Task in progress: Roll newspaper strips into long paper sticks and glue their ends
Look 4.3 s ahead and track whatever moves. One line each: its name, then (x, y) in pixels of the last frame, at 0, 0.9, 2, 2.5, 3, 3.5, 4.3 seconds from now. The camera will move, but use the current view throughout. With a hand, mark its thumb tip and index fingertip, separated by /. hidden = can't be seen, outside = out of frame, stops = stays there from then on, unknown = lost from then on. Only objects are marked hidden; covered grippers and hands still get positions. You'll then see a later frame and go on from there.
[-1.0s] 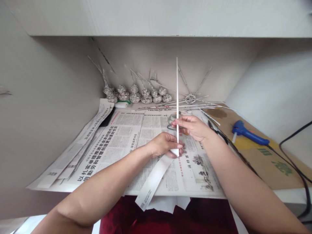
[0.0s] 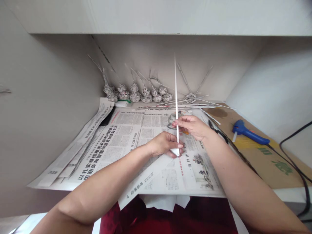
crumpled grey cloth: (174, 121) (174, 121) (174, 121) (174, 121) (175, 120) (180, 119) (182, 117)
left hand: (185, 146)/(185, 146) (186, 145)/(185, 146) (184, 144)/(184, 144) (183, 141)/(184, 142) stops
right hand: (176, 121)/(174, 124) (174, 124)/(172, 126) (178, 116)/(176, 121) (179, 121)/(179, 123) (183, 119)/(180, 114) (183, 118)/(182, 111) (185, 116)/(180, 113)

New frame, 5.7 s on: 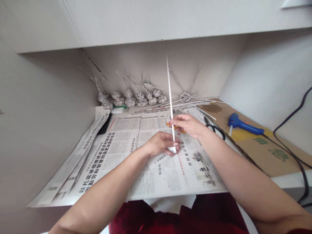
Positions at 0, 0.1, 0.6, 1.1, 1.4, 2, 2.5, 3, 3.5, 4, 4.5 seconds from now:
rolled newspaper stick: (171, 106) (171, 107) (172, 105) (174, 105) (174, 106) (180, 104) (195, 92) (217, 84) (215, 105) (203, 121) (178, 143)
left hand: (181, 144)/(180, 143) (180, 145)/(181, 143) (180, 145)/(180, 143) (180, 145)/(180, 143) (180, 146)/(181, 144) (180, 147)/(180, 144) (168, 140)/(169, 132) (162, 132)/(159, 129) (152, 117)/(151, 118) (130, 113)/(131, 114) (123, 115)/(126, 115)
right hand: (171, 121)/(171, 124) (171, 121)/(169, 124) (171, 121)/(171, 124) (173, 119)/(170, 122) (172, 119)/(172, 122) (175, 116)/(176, 118) (176, 112)/(176, 115) (175, 112)/(176, 114) (173, 113)/(173, 114) (158, 132)/(155, 134) (185, 147)/(184, 144)

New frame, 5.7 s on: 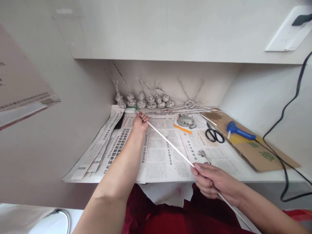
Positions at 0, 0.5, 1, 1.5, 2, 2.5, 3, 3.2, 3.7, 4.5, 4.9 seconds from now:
right hand: (195, 164)/(197, 175) (198, 169)/(201, 182) (202, 172)/(206, 180) (200, 175)/(201, 187) (203, 175)/(209, 190) (203, 171)/(197, 173) (204, 172)/(207, 183) (204, 175)/(212, 188) (204, 178)/(199, 177) (201, 172)/(205, 185) (198, 176)/(198, 184)

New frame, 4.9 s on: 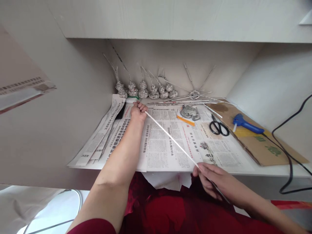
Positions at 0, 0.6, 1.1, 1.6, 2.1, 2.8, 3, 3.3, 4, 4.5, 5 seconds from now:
rolled newspaper stick: (190, 158) (190, 156) (191, 151) (191, 155) (192, 152) (191, 158) (192, 157) (194, 152) (184, 143) (183, 139) (187, 139)
left hand: (135, 101)/(138, 102) (137, 101)/(139, 102) (137, 100)/(141, 102) (138, 100)/(141, 101) (140, 101)/(143, 103) (141, 101)/(144, 102) (141, 101)/(144, 102) (143, 102)/(146, 101) (160, 106)/(163, 107) (164, 108)/(167, 110) (166, 109)/(169, 110)
right hand: (199, 167)/(199, 175) (199, 161)/(203, 175) (199, 163)/(197, 162) (200, 162)/(202, 173) (197, 162)/(197, 163) (195, 163)/(200, 172) (193, 157)/(191, 167) (194, 148)/(191, 157) (168, 122)/(166, 126) (168, 120)/(167, 125) (170, 119)/(169, 124)

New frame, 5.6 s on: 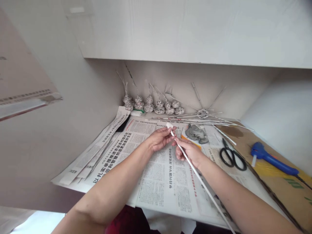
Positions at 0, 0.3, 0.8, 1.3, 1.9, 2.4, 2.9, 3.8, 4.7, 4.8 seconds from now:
rolled newspaper stick: (198, 177) (199, 179) (195, 176) (201, 178) (201, 182) (208, 191) (209, 197) (206, 202) (198, 192) (201, 194)
left hand: (171, 129)/(175, 128) (172, 130)/(172, 130) (173, 130)/(174, 130) (172, 129)/(175, 130) (167, 126)/(168, 127) (156, 121)/(158, 123) (155, 120)/(158, 121) (156, 120)/(159, 121) (158, 119)/(161, 122) (160, 120)/(164, 123)
right hand: (175, 137)/(173, 144) (175, 138)/(174, 144) (174, 138)/(173, 146) (175, 138)/(173, 145) (175, 140)/(173, 148) (177, 143)/(174, 150) (200, 180)/(201, 197) (199, 188)/(201, 202) (188, 169)/(184, 180) (185, 162)/(178, 173)

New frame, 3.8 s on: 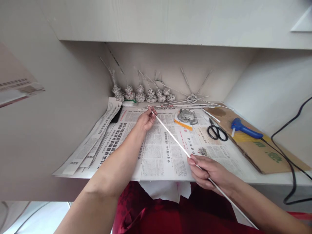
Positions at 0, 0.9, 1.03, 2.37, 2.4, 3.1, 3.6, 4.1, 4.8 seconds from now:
rolled newspaper stick: (197, 166) (191, 160) (193, 161) (188, 159) (188, 159) (192, 161) (196, 160) (192, 163) (194, 160)
left hand: (150, 107)/(153, 108) (152, 106)/(155, 109) (154, 106)/(158, 109) (163, 110)/(164, 114) (162, 110)/(164, 113) (155, 108)/(159, 110) (157, 107)/(160, 110) (157, 107)/(160, 110) (163, 110)/(166, 113)
right hand: (192, 156)/(194, 167) (182, 144)/(180, 153) (180, 139)/(175, 149) (163, 121)/(163, 127) (164, 121)/(163, 128) (185, 147)/(187, 159) (181, 146)/(184, 152) (183, 147)/(184, 158) (170, 128)/(169, 136)

